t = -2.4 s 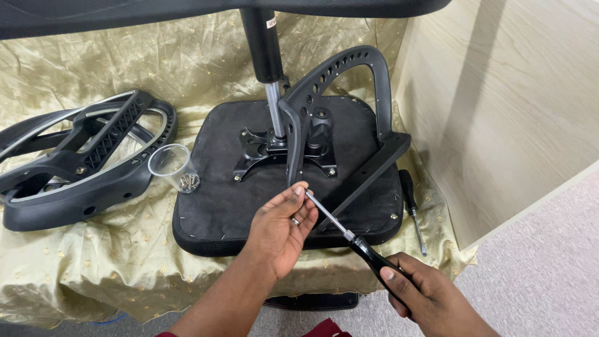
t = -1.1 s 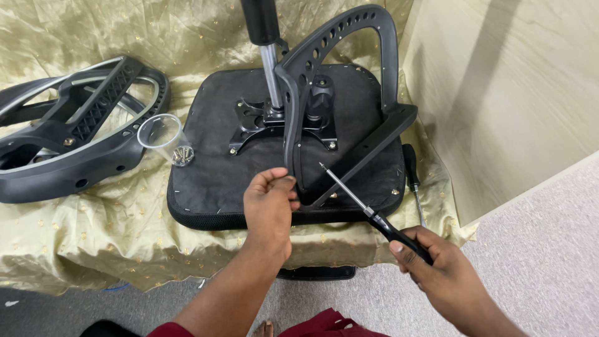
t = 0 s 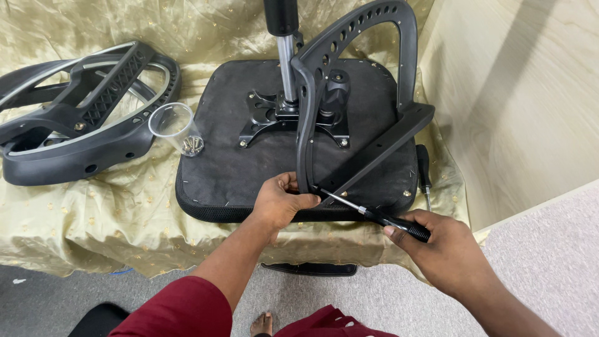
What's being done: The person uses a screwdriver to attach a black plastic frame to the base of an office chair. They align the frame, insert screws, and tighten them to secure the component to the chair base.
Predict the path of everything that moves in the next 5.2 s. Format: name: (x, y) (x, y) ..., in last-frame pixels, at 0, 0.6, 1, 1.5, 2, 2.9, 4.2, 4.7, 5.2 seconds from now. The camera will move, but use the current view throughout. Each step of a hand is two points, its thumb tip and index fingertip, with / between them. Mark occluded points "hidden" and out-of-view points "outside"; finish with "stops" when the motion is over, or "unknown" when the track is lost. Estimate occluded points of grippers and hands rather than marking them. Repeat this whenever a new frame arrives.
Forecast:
black-handled Phillips screwdriver: (373, 215) (369, 216) (365, 220) (360, 223) (362, 225) (364, 221) stops
right hand: (382, 230)/(398, 230) (375, 232)/(393, 242) (379, 241)/(391, 221) (378, 244)/(383, 236) (382, 251)/(382, 234) (366, 242)/(372, 215) (388, 240)/(398, 243) (380, 220)/(383, 231) (374, 225)/(386, 226)

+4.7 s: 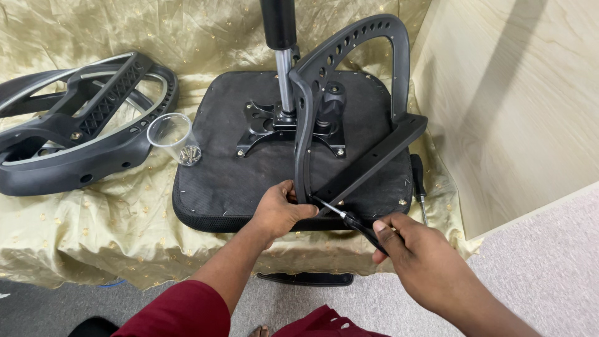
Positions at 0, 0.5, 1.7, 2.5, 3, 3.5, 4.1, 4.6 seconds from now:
right hand: (374, 227)/(377, 238) (369, 232)/(380, 233) (373, 243)/(381, 244) (372, 246)/(376, 240) (363, 231)/(379, 241) (374, 236)/(383, 247) (366, 264)/(379, 245) (367, 253)/(379, 219)

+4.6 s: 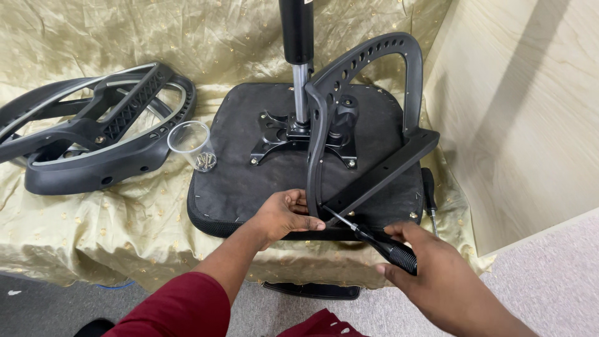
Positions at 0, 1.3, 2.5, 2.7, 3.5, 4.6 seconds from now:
black-handled Phillips screwdriver: (368, 236) (365, 243) (361, 239) (363, 236) (361, 250) (362, 237)
right hand: (375, 265)/(388, 233) (375, 272)/(376, 247) (378, 267)/(382, 249) (372, 255)/(374, 244) (365, 271)/(370, 263) (373, 260)/(376, 243)

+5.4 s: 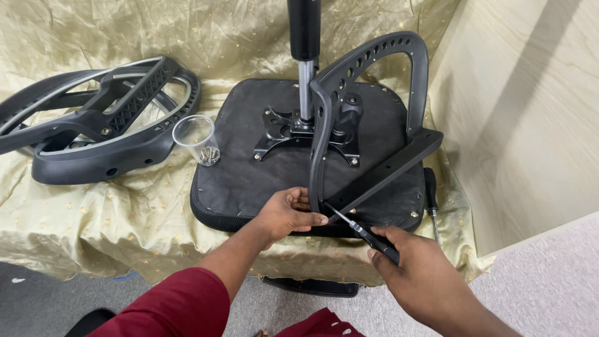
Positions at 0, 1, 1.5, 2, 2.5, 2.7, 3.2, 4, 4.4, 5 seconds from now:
black-handled Phillips screwdriver: (366, 235) (363, 247) (366, 236) (375, 233) (369, 239) (370, 237) (370, 235) (398, 231) (401, 213) (419, 233)
black plastic armrest frame: (369, 124) (367, 123) (367, 123) (369, 124) (367, 125) (366, 125) (368, 125) (367, 127) (373, 123) (394, 152)
left hand: (327, 221)/(320, 201) (326, 220)/(318, 200) (326, 219)/(318, 200) (325, 220)/(318, 201) (325, 221)/(317, 201) (324, 220)/(316, 201) (325, 220)/(318, 201) (339, 211)/(327, 204) (340, 181)/(329, 184) (343, 199)/(334, 199)
right hand: (374, 257)/(377, 237) (367, 271)/(372, 256) (386, 262)/(395, 242) (401, 258)/(419, 252) (394, 261)/(402, 264) (388, 257)/(400, 248) (385, 251)/(393, 253) (415, 248)/(423, 238) (419, 233)/(428, 227) (434, 255)/(444, 243)

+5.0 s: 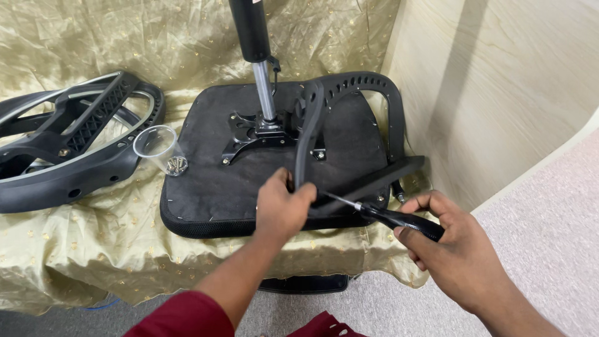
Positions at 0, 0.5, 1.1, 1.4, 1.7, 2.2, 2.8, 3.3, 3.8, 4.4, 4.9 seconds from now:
black-handled Phillips screwdriver: (380, 213) (368, 227) (349, 225) (343, 209) (327, 200) (277, 207) (252, 211) (240, 212) (238, 205) (244, 200) (275, 197)
black plastic armrest frame: (351, 140) (346, 156) (329, 173) (328, 173) (325, 177) (320, 174) (328, 177) (333, 178) (331, 179) (337, 181) (338, 182)
left hand: (309, 191)/(301, 192) (279, 230)/(278, 216) (238, 225)/(240, 228) (239, 212)/(241, 214) (244, 206)/(238, 201) (258, 198)/(247, 204) (262, 190)/(252, 207) (252, 185)/(250, 204) (245, 182)/(251, 194) (248, 180)/(250, 197) (251, 183)/(242, 209)
right hand: (395, 232)/(404, 219) (381, 237)/(386, 229) (365, 233)/(368, 224) (359, 212)/(365, 197) (346, 194)/(352, 185) (294, 207)/(308, 186) (256, 228)/(264, 195) (257, 222)/(250, 195) (252, 213)/(255, 204) (247, 203)/(256, 193) (297, 192)/(308, 171)

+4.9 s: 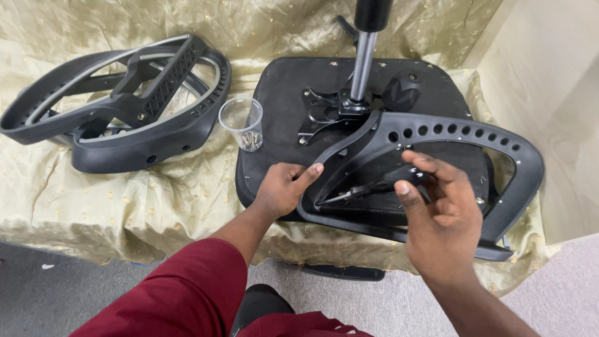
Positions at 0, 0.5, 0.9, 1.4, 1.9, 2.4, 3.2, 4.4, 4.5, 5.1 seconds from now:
black-handled Phillips screwdriver: (371, 188) (371, 188) (346, 193) (452, 218) (466, 299) (457, 321) (465, 191) (453, 252) (462, 257) (467, 202)
black plastic armrest frame: (421, 174) (421, 172) (418, 174) (410, 168) (418, 189) (432, 165) (435, 98) (439, 102) (439, 102) (446, 101)
left hand: (320, 166)/(303, 192) (319, 165)/(307, 187) (317, 165)/(310, 182) (315, 179)/(310, 177) (334, 185)/(327, 205) (337, 173)/(338, 196) (453, 171)/(410, 142) (406, 230)/(410, 206) (404, 230)/(409, 205) (374, 230)/(362, 180)
right hand: (399, 186)/(417, 163) (402, 193)/(416, 171) (359, 205)/(368, 181) (526, 197)/(519, 190) (516, 249)/(509, 249) (477, 247)/(477, 244) (462, 139)/(461, 139) (444, 195)/(447, 208) (449, 188)/(451, 205) (482, 146)/(465, 148)

